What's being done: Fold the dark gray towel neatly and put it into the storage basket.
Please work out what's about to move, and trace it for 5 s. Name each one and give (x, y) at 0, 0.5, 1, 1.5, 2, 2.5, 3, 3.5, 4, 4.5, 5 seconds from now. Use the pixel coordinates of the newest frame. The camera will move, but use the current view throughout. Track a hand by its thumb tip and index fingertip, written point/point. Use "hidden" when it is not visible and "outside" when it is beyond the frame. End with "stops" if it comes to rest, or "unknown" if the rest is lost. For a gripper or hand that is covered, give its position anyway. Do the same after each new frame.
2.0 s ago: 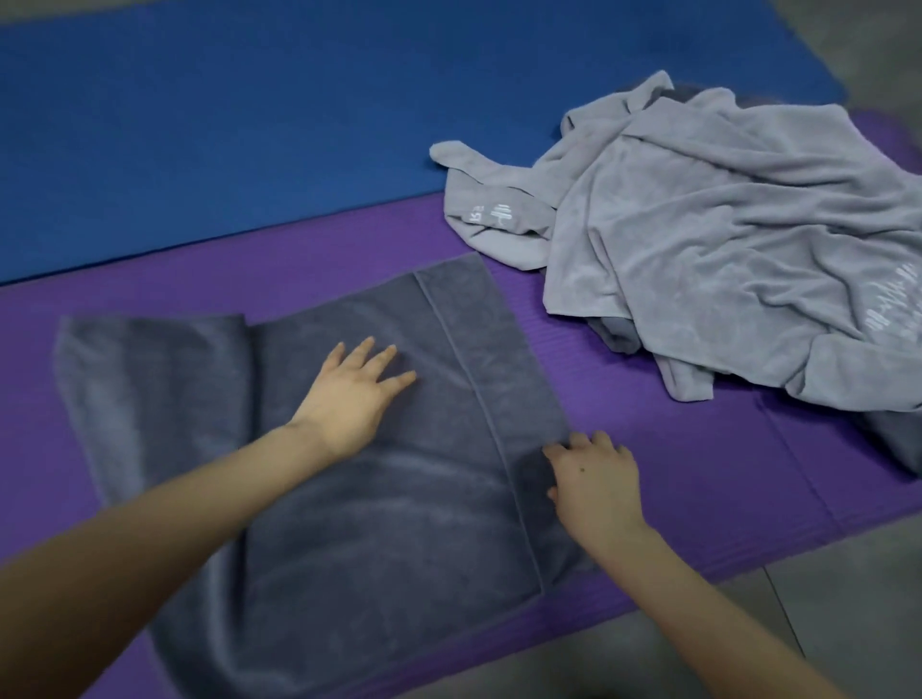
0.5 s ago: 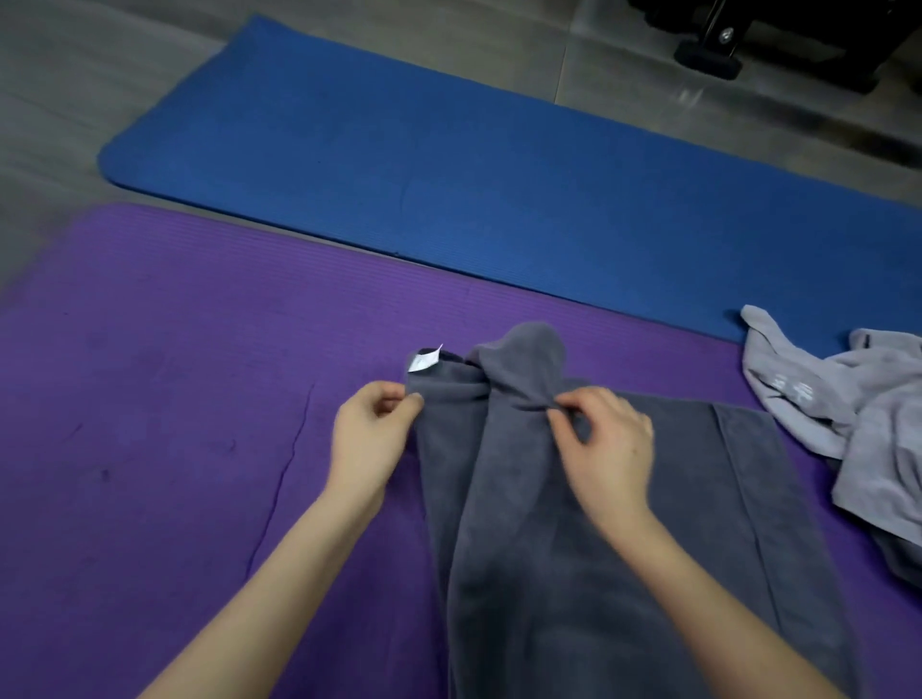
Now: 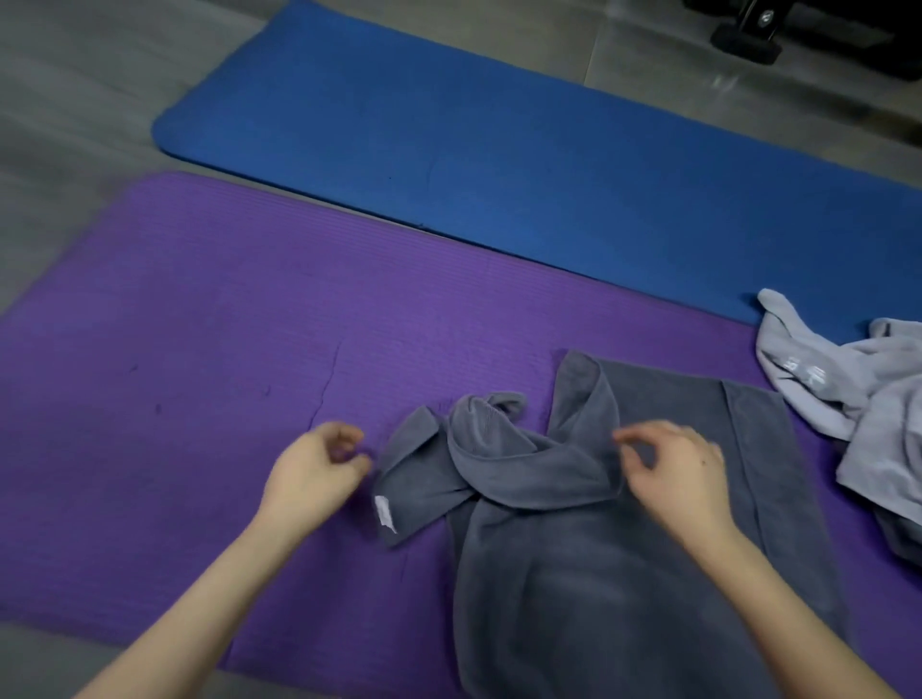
dark gray towel: (619, 548) (631, 517) (571, 507) (525, 478) (295, 421) (346, 455) (380, 439) (366, 428) (373, 457) (420, 444) (415, 471)
left hand: (377, 458)/(366, 443) (403, 426)/(394, 431) (189, 439)/(177, 441) (201, 446)/(186, 447) outside outside (199, 314)/(190, 302) (176, 285)/(166, 266) (28, 516)/(8, 503) (61, 500)/(50, 471) (237, 422)/(236, 393)
right hand: (620, 448)/(613, 439) (473, 410)/(480, 406) (506, 346)/(506, 333) (387, 437)/(387, 418) (238, 123)/(218, 118) (263, 272)/(245, 229) (374, 356)/(394, 329) (382, 361)/(398, 332) (348, 390)/(363, 356) (334, 510)/(347, 474) (413, 413)/(418, 391)

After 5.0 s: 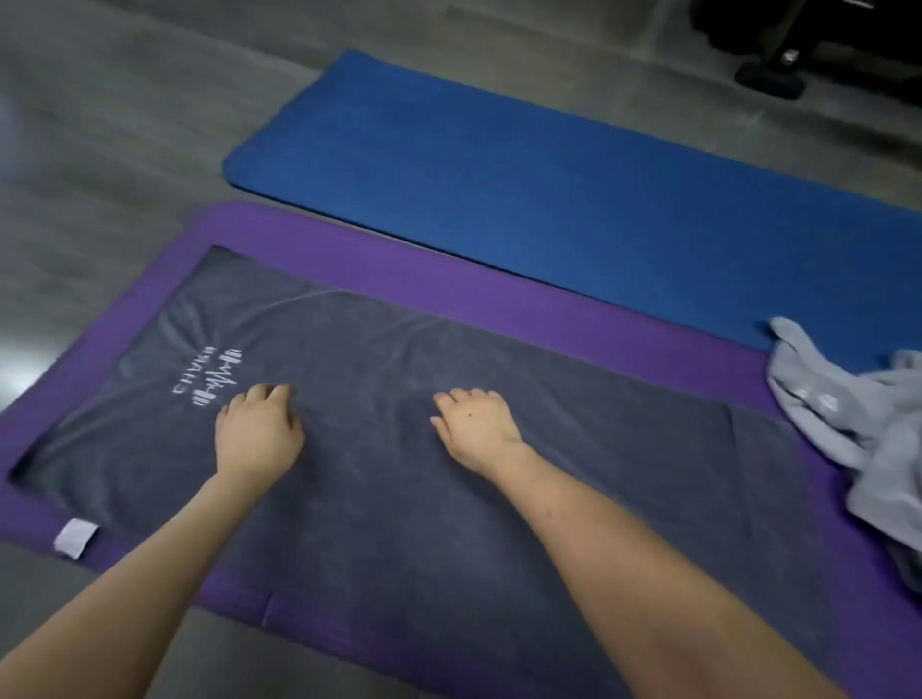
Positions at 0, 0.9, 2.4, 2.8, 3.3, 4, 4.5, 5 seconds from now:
dark gray towel: (432, 468) (309, 443) (590, 519) (582, 526) (583, 522) (710, 529) (708, 557) (661, 539)
left hand: (282, 416)/(282, 391) (72, 434)/(69, 432) (574, 608)/(589, 601) (549, 451)/(541, 451) (592, 401)/(602, 382) (742, 357)/(743, 342) (809, 421)/(812, 415) (742, 399)/(744, 375)
right hand: (433, 415)/(438, 397) (186, 326)/(138, 303) (663, 450)/(613, 420) (635, 510)/(639, 495) (570, 588)/(591, 581) (810, 679)/(766, 644) outside/(823, 680) (846, 643)/(864, 659)

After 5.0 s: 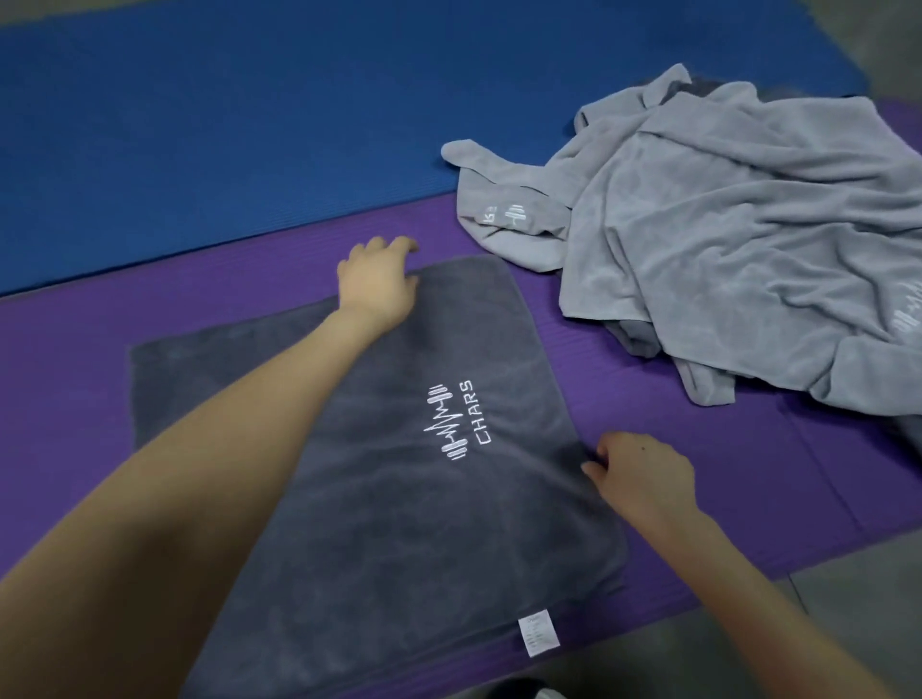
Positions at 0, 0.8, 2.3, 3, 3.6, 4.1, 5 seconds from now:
dark gray towel: (367, 483) (364, 467) (321, 426) (239, 488) (229, 474) (225, 475) (259, 456)
left hand: (409, 273)/(407, 241) (154, 359)/(146, 372) (137, 612)/(115, 605) outside (384, 684)/(373, 602) (291, 679)/(318, 619) (42, 479)/(36, 484)
right hand: (582, 454)/(604, 455) (490, 282)/(504, 285) (532, 474)/(566, 433) (378, 575)/(373, 555) (473, 439)/(459, 416) (475, 410)/(477, 408) (371, 300)/(343, 298)

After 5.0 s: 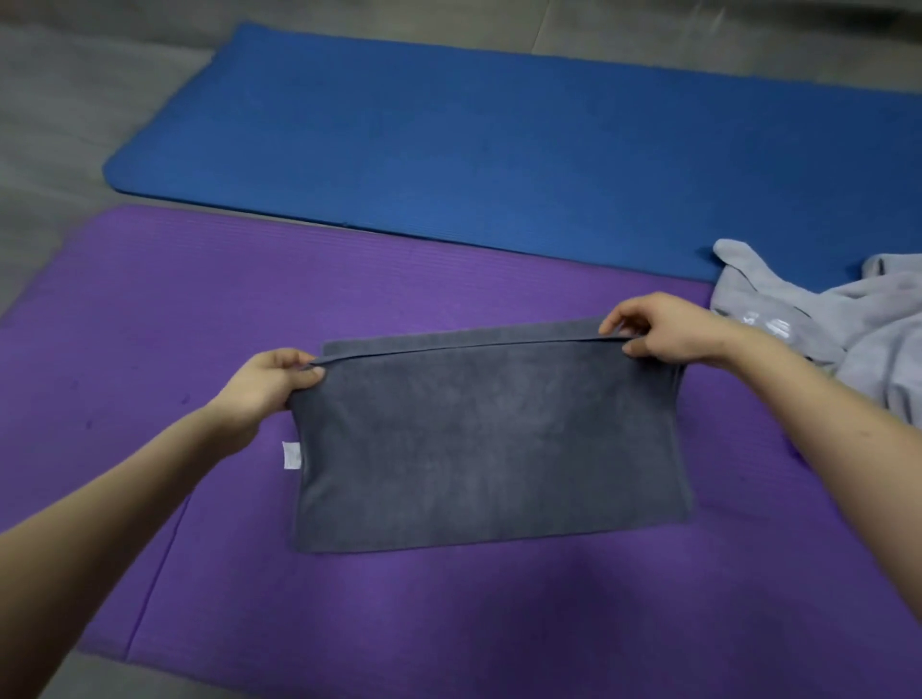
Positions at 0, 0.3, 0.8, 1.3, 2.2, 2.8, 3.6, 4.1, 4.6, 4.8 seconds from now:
dark gray towel: (490, 440) (485, 430) (477, 427) (487, 434) (514, 477) (530, 488) (507, 475) (504, 461) (477, 416) (474, 415)
left hand: (323, 373)/(323, 375) (334, 348)/(333, 353) (377, 424)/(365, 419) (298, 565)/(367, 512) (366, 409)/(364, 400) (369, 456)/(357, 445) (509, 658)/(537, 577) (510, 570)/(502, 516) (456, 429)/(445, 443) (443, 426)/(422, 422)
right hand: (627, 350)/(600, 337) (589, 323)/(578, 313) (585, 462)/(590, 441) (645, 514)/(613, 500) (645, 441)/(639, 428) (663, 474)/(682, 478) (584, 569)/(598, 589) (589, 609)/(585, 499) (513, 422)/(534, 441) (507, 416)/(535, 435)

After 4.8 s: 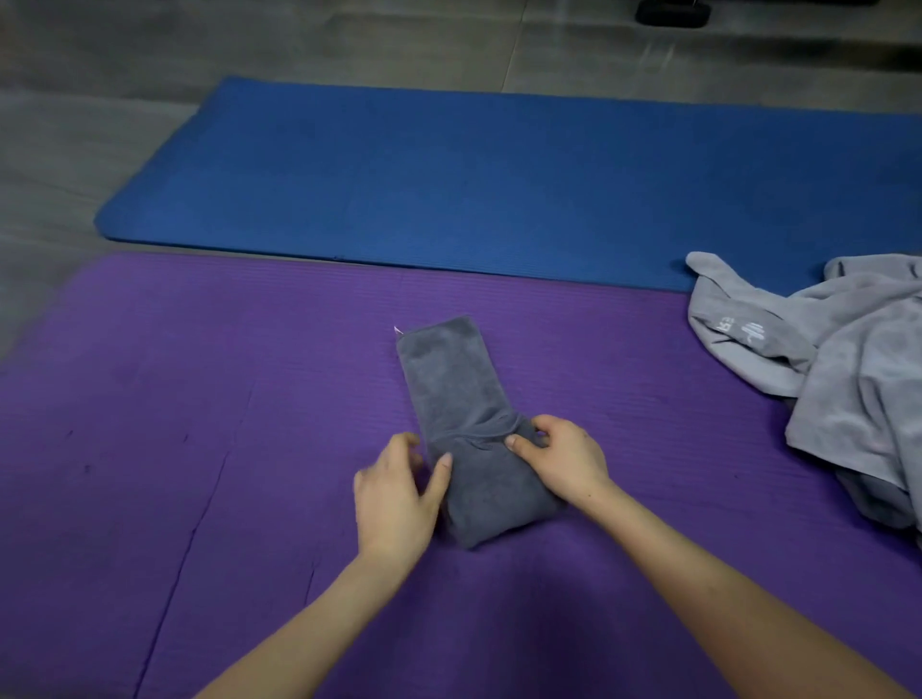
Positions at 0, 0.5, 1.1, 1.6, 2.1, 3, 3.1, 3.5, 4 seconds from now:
dark gray towel: (473, 432) (466, 428) (509, 509) (502, 462) (495, 450) (494, 427) (519, 423) hidden hidden
left hand: (443, 445)/(422, 443) (471, 555)/(483, 471) (492, 603)/(510, 505) (465, 462)/(456, 404) (467, 440)/(472, 403) (490, 443)/(473, 376) (509, 439)/(488, 361) unknown
right hand: (505, 432)/(533, 449) (512, 527)/(487, 459) (566, 581)/(541, 510) (506, 406)/(509, 370) (514, 452)/(519, 395) (485, 448)/(513, 377) (510, 449)/(543, 369) unknown

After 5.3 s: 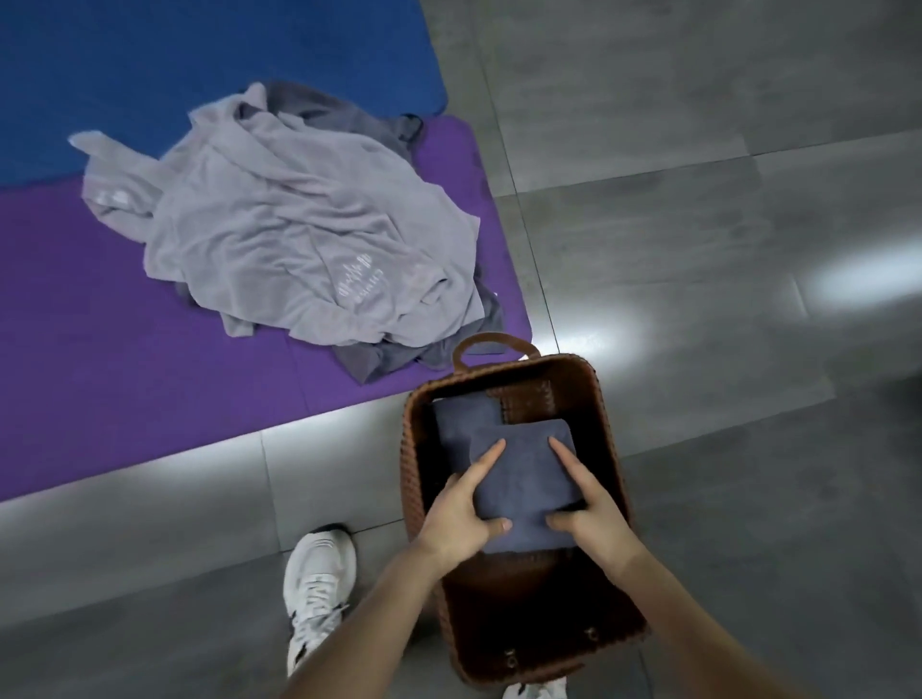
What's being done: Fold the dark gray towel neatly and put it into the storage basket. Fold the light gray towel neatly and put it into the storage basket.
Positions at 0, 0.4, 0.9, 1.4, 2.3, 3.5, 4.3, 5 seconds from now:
dark gray towel: (524, 484) (532, 437) (526, 428) (522, 427) (522, 427) (522, 427) hidden hidden
light gray towel: (317, 231) (317, 231) (317, 231) (317, 231) (317, 231) (317, 231) (293, 251) (68, 288)
left hand: (513, 521)/(506, 435) (521, 463)/(515, 407) (514, 453)/(506, 405) (494, 431)/(473, 397) (462, 477)/(449, 459) outside (57, 301)/(60, 269) outside
right hand: (547, 518)/(544, 442) (543, 457)/(546, 405) (519, 437)/(529, 414) (538, 433)/(538, 393) (529, 488)/(532, 440) (99, 337)/(126, 322) (96, 272)/(117, 277) outside

